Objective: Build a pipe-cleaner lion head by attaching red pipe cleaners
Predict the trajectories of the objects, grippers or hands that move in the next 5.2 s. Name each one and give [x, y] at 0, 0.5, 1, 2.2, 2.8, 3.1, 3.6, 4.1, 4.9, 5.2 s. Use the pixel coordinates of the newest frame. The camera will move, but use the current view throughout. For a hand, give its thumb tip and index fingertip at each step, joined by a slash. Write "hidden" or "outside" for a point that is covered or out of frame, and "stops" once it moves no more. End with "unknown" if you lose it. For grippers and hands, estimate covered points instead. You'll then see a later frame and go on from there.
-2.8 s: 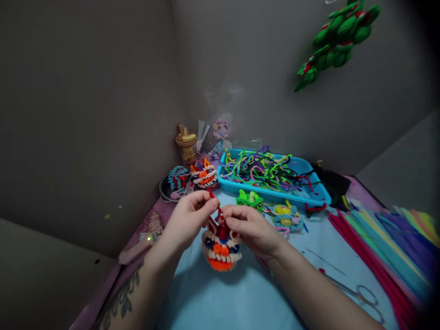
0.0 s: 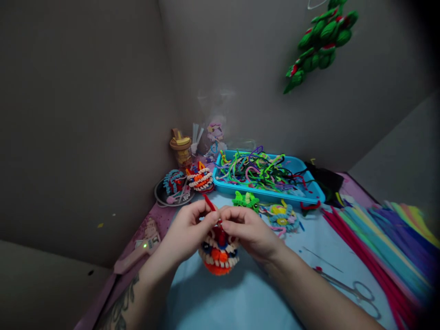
red, orange and cream pipe-cleaner lion head: [219, 252] [219, 255] [219, 253] [217, 241] [219, 253] [218, 247] [220, 249] [220, 250] [220, 239] [224, 250]
left hand: [222, 213]/[219, 223] [224, 212]/[218, 220] [220, 213]/[217, 223] [218, 214]/[213, 226] [217, 210]/[207, 222] [217, 210]/[208, 223] [214, 206]/[205, 219] [217, 208]/[208, 220] stops

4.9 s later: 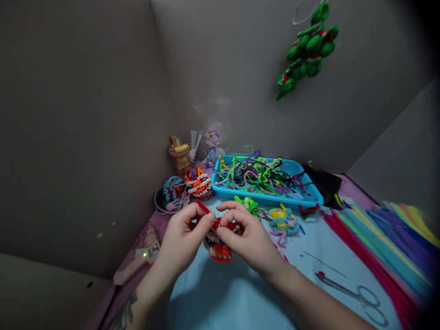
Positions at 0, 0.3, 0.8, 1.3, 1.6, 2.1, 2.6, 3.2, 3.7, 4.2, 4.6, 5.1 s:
red, orange and cream pipe-cleaner lion head: [219, 246] [224, 257] [219, 245] [221, 250] [219, 254] [218, 245] [216, 241] [209, 229] [209, 231] [209, 231] [209, 231] [212, 227]
left hand: [213, 215]/[208, 227] [215, 216]/[209, 228] [211, 212]/[205, 225] [214, 215]/[209, 228] [213, 215]/[209, 228] [211, 214]/[207, 227] [210, 212]/[207, 223] [207, 213]/[207, 214] [186, 200]/[184, 195] [175, 195]/[178, 196] [185, 200]/[186, 195] [192, 203]/[192, 202]
right hand: [218, 232]/[222, 234] [225, 230]/[224, 237] [224, 225]/[219, 223] [220, 233]/[221, 232] [219, 231]/[219, 232] [221, 230]/[213, 228] [228, 236]/[209, 222] [229, 224]/[217, 210] [236, 202]/[232, 217] [195, 203]/[196, 200] [203, 196]/[207, 197] [203, 210]/[206, 208]

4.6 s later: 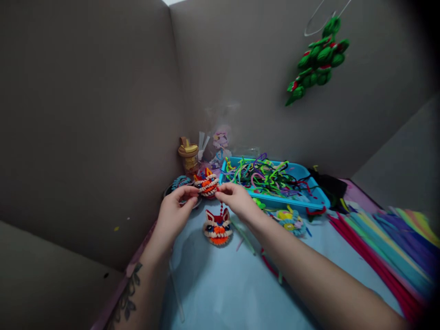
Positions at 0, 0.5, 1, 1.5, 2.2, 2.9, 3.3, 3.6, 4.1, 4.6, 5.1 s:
red, orange and cream pipe-cleaner lion head: [218, 230] [222, 224] [229, 241] [237, 253] [242, 257] [245, 246] [244, 266] [244, 247] [241, 247] [239, 254] [242, 268]
left hand: [198, 197]/[199, 192] [206, 199]/[205, 199] [221, 212]/[223, 219] [225, 209]/[221, 201] [232, 220]/[221, 207] [223, 218]/[223, 200] [222, 219]/[224, 200] [224, 220]/[231, 205] [224, 220]/[227, 197] [226, 214]/[222, 195] [221, 224]/[225, 219]
right hand: [214, 194]/[218, 195] [217, 207]/[219, 205] [226, 220]/[226, 222] [235, 211]/[236, 218] [239, 221]/[240, 230] [241, 223]/[241, 233] [242, 225]/[241, 233] [242, 226]/[242, 235] [236, 223]/[237, 233] [235, 221]/[238, 230] [233, 229]/[236, 234]

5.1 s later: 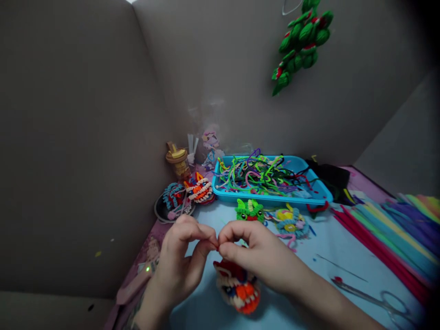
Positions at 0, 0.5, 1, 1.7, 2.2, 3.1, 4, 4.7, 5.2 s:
red, orange and cream pipe-cleaner lion head: [238, 287] [235, 286] [233, 277] [239, 283] [237, 280] [242, 287] [241, 279] [235, 274] [231, 277]
left hand: [206, 242]/[205, 242] [211, 234]/[195, 214] [214, 234]/[200, 208] [213, 237]/[197, 208] [210, 241]/[199, 211] [210, 240]/[200, 214] [211, 243]/[200, 216] [211, 239]/[192, 203] [212, 235]/[201, 206]
right hand: [218, 249]/[223, 254] [221, 244]/[228, 250] [218, 246]/[226, 254] [221, 247]/[226, 254] [222, 249]/[227, 256] [224, 250]/[231, 259] [223, 250]/[227, 256] [220, 240]/[227, 251] [214, 242]/[223, 248]

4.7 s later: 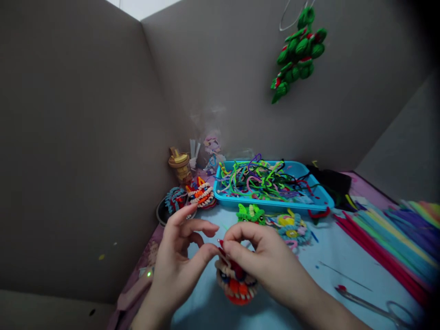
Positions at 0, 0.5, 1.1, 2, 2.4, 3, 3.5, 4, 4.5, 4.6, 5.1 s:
red, orange and cream pipe-cleaner lion head: [236, 279] [233, 281] [228, 274] [230, 281] [218, 264] [222, 266] [221, 269] [201, 253] [218, 267] [220, 268] [212, 267]
left hand: [212, 243]/[195, 208] [214, 239]/[204, 211] [210, 236]/[202, 215] [203, 235]/[197, 212] [207, 238]/[201, 220] [209, 232]/[206, 223] [208, 233]/[206, 235] [198, 223]/[194, 220] [207, 233]/[205, 231] [207, 232]/[203, 233] [200, 226]/[194, 202]
right hand: [222, 244]/[229, 256] [216, 246]/[225, 253] [215, 237]/[224, 252] [213, 241]/[221, 252] [225, 239]/[219, 243] [220, 239]/[218, 242] [220, 241]/[214, 243] [217, 244]/[212, 222] [214, 241]/[211, 244] stops

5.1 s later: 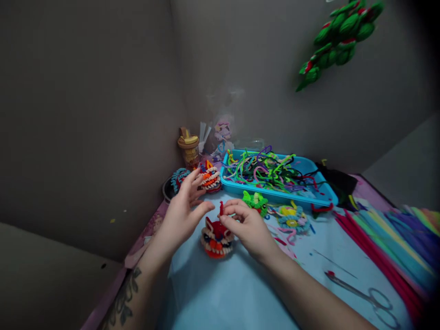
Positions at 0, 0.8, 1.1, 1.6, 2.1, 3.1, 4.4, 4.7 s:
red, orange and cream pipe-cleaner lion head: [217, 239] [222, 239] [221, 243] [219, 237] [225, 241] [229, 233] [229, 237] [226, 239]
left hand: [210, 202]/[204, 180] [227, 207]/[219, 213] [227, 207]/[218, 213] [226, 206]/[218, 214] [226, 207]/[220, 212] [234, 221]/[230, 205] [234, 219]/[221, 205] [234, 216]/[223, 205]
right hand: [221, 217]/[220, 221] [220, 221]/[220, 222] [221, 215]/[220, 220] [225, 219]/[222, 216] [221, 224]/[223, 225] [228, 210]/[235, 217] [228, 207]/[232, 215] [227, 205]/[230, 214]

